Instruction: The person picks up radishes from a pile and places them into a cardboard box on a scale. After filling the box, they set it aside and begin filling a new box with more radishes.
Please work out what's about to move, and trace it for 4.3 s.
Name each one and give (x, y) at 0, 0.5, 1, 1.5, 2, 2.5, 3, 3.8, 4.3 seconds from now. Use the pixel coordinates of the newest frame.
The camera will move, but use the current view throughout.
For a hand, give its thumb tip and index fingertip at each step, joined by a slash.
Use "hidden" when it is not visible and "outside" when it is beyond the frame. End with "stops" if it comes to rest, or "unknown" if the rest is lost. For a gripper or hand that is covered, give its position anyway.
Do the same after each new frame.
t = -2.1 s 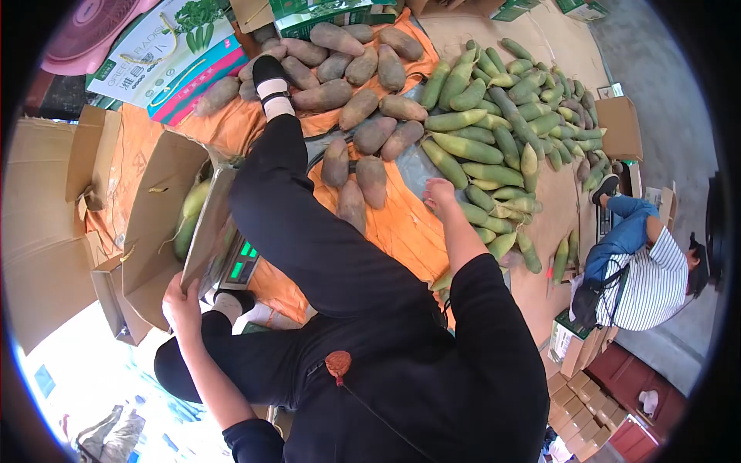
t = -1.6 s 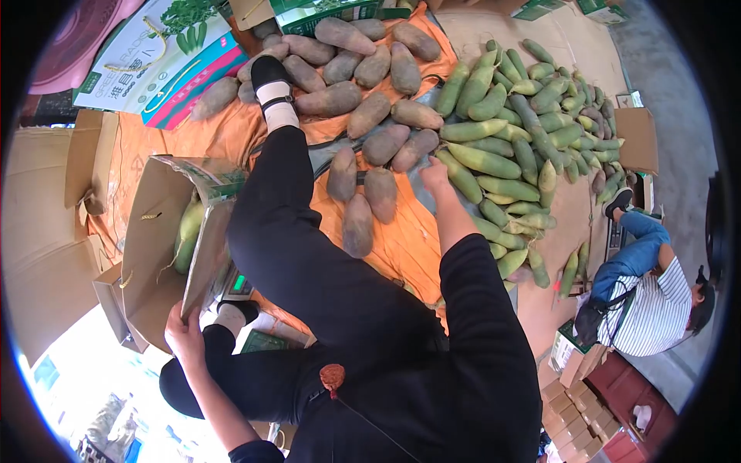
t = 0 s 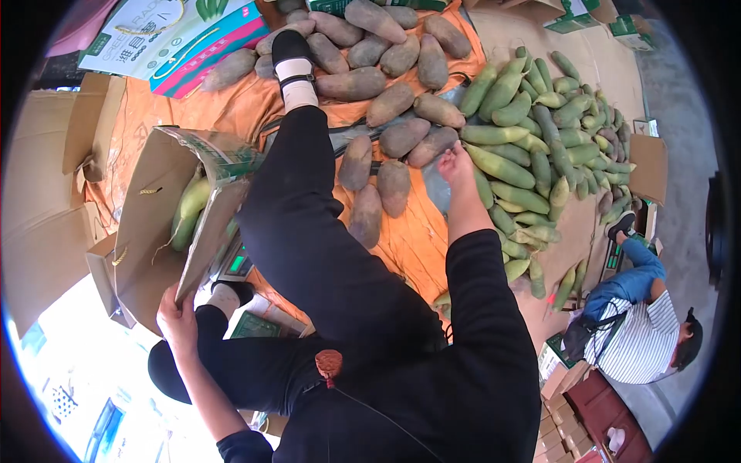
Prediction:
pale green tapered radish: hidden hidden (515, 191) (488, 156) (150, 211) (174, 240) stops
left hand: (188, 294)/(183, 286) (187, 295)/(182, 286) (180, 313)/(173, 302) (171, 325)/(165, 316) (173, 326)/(168, 315) (179, 324)/(171, 308) (184, 305)/(177, 288) (187, 297)/(177, 286) (187, 297)/(177, 287)
right hand: (456, 140)/(452, 145) (460, 167)/(459, 172) (500, 202)/(501, 202) (540, 187)/(532, 180) (95, 349)/(102, 341) (305, 205)/(296, 181) (470, 281)/(472, 280) (469, 293)/(471, 291) (475, 282)/(477, 282)

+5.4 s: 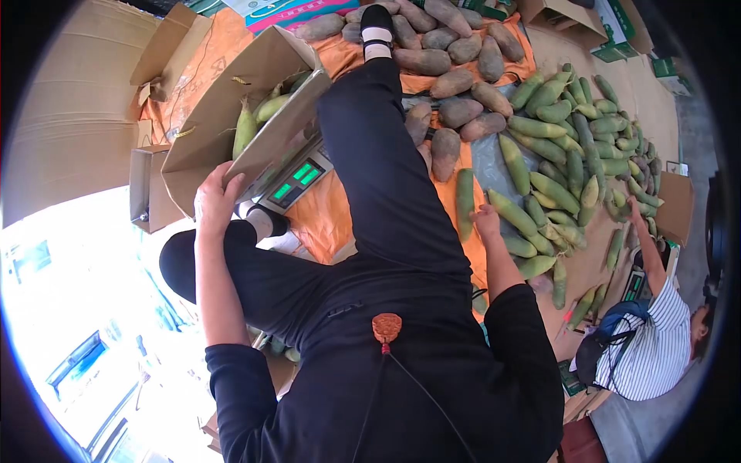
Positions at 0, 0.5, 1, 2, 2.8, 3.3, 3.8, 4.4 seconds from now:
straight green radish: (465, 203) (464, 201) (465, 201) (464, 202) (478, 180) outside (182, 97) (251, 103)
left hand: (240, 177)/(233, 166) (216, 163)/(215, 157) (213, 159)/(214, 153) (218, 158)/(220, 154) (220, 159)/(220, 155) (212, 165)/(211, 160) (200, 174)/(200, 170) (190, 170)/(189, 164)
right hand: (469, 214)/(479, 206) (465, 228)/(470, 221) (462, 229)/(467, 223) (465, 211)/(473, 205) (466, 187)/(481, 175) (359, 26)/outside (194, 128)/(177, 86) (240, 98)/(259, 82)

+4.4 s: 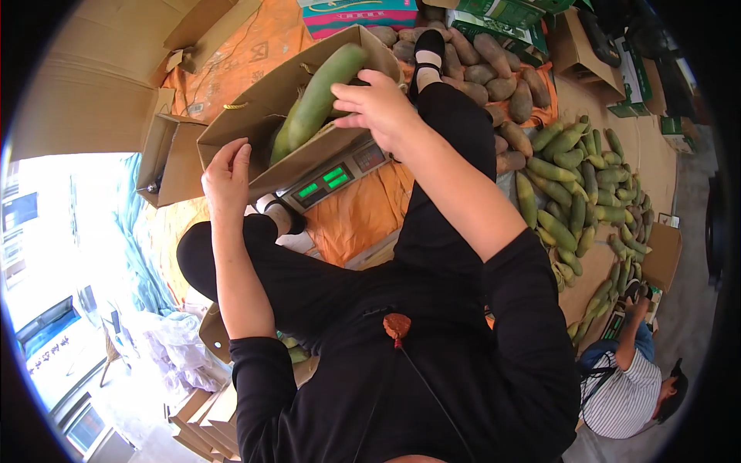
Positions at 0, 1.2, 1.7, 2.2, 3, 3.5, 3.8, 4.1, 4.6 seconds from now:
cardboard radish box: (299, 122) (299, 122) (303, 115) (294, 118) (149, 221) (197, 295) (192, 300) (200, 311) (200, 311)
straight green radish: (324, 95) (324, 129) (324, 129) (324, 129) (324, 129) hidden hidden hidden hidden
left hand: (245, 146)/(243, 141) (225, 144)/(209, 130) (196, 154)/(177, 147) (226, 174)/(222, 186) (146, 293)/(145, 283) (181, 322)/(182, 325) (179, 316)/(177, 316) (167, 302)/(160, 300) (195, 197)/(185, 181)
right hand: (332, 87)/(344, 77) (405, 59)/(409, 51) (403, 69)/(412, 62) (377, 66)/(394, 63) (165, 170)/(176, 159) (226, 256)/(232, 248) (203, 263)/(209, 253) (163, 230)/(165, 228) (300, 22)/(301, 25)

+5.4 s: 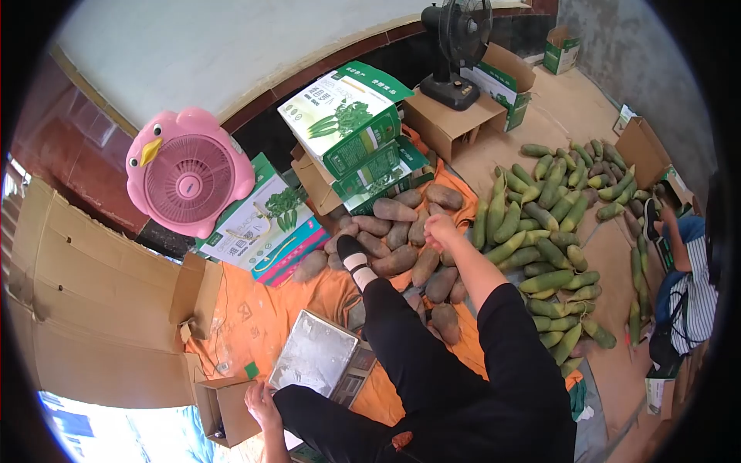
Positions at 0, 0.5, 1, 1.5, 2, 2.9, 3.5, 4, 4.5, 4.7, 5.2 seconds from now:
green and white printed carton: (345, 116) (345, 116) (347, 121) (337, 149) (335, 203) (278, 349) (286, 351) (281, 354) (280, 358) stops
left hand: (266, 389)/(264, 385) (259, 389)/(258, 385) (257, 386)/(256, 381) (256, 396)/(253, 392) (249, 415)/(244, 410) (316, 391)/(290, 378) (336, 395)/(304, 378) (282, 424)/(276, 409) (311, 404)/(302, 391) (309, 408)/(298, 399) (302, 406)/(291, 399)
right hand: (424, 227)/(424, 224) (390, 149)/(394, 143) (375, 139)/(380, 133) (342, 189)/(347, 164) (336, 306)/(330, 267) (329, 428)/(322, 411) (342, 435)/(337, 424) (359, 395)/(343, 386) (517, 317)/(516, 312) (532, 353)/(532, 354) (528, 393)/(529, 389)

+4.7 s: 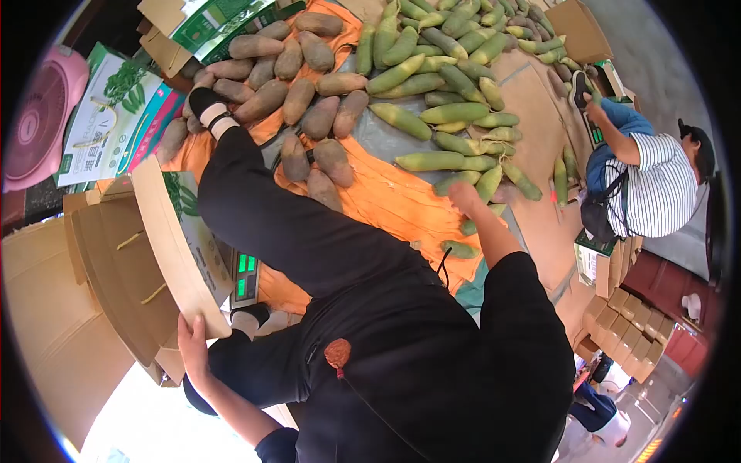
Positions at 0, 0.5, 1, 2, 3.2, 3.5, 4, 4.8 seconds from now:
green and white printed carton: (150, 260) (150, 260) (150, 260) (150, 260) (150, 260) (150, 260) (157, 261) (162, 277)
green radish with root tail: (459, 249) (450, 243) (468, 248) hidden (80, 319) (103, 297) (122, 283) hidden
left hand: (197, 315)/(187, 306) (191, 315)/(182, 309) (180, 314)/(180, 311) (220, 456)/(266, 435) unknown
right hand: (447, 194)/(447, 196) (450, 242)/(450, 238) (445, 256)/(442, 250) (385, 166)/(384, 152) (86, 265)/(65, 245) (117, 269)/(98, 262) (136, 269)/(120, 262) (153, 272)/(152, 267)

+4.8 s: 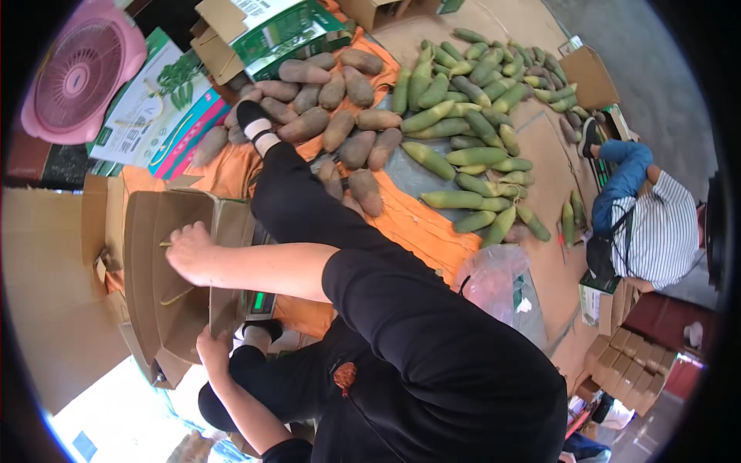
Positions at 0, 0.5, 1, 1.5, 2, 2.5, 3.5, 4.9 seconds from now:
long green radish: (452, 200) (452, 200) (454, 197) (454, 200) (425, 176) (236, 105) hidden hidden
short green radish: (475, 221) (475, 221) (475, 221) (475, 221) (475, 221) (475, 221) (475, 221) (412, 212)
left hand: (223, 334)/(218, 322) (224, 333)/(217, 322) (225, 312)/(209, 294) (225, 308)/(216, 301) (221, 311)/(213, 301) (223, 321)/(214, 314) (227, 319)/(220, 311) (224, 317)/(219, 309)
right hand: (186, 260)/(185, 256) (336, 135)/(335, 129) (434, 196)/(432, 188) (436, 198)/(433, 192) (422, 186)/(426, 162) (231, 150)/(227, 82) (336, 143)/(336, 133) (407, 235)/(421, 224)

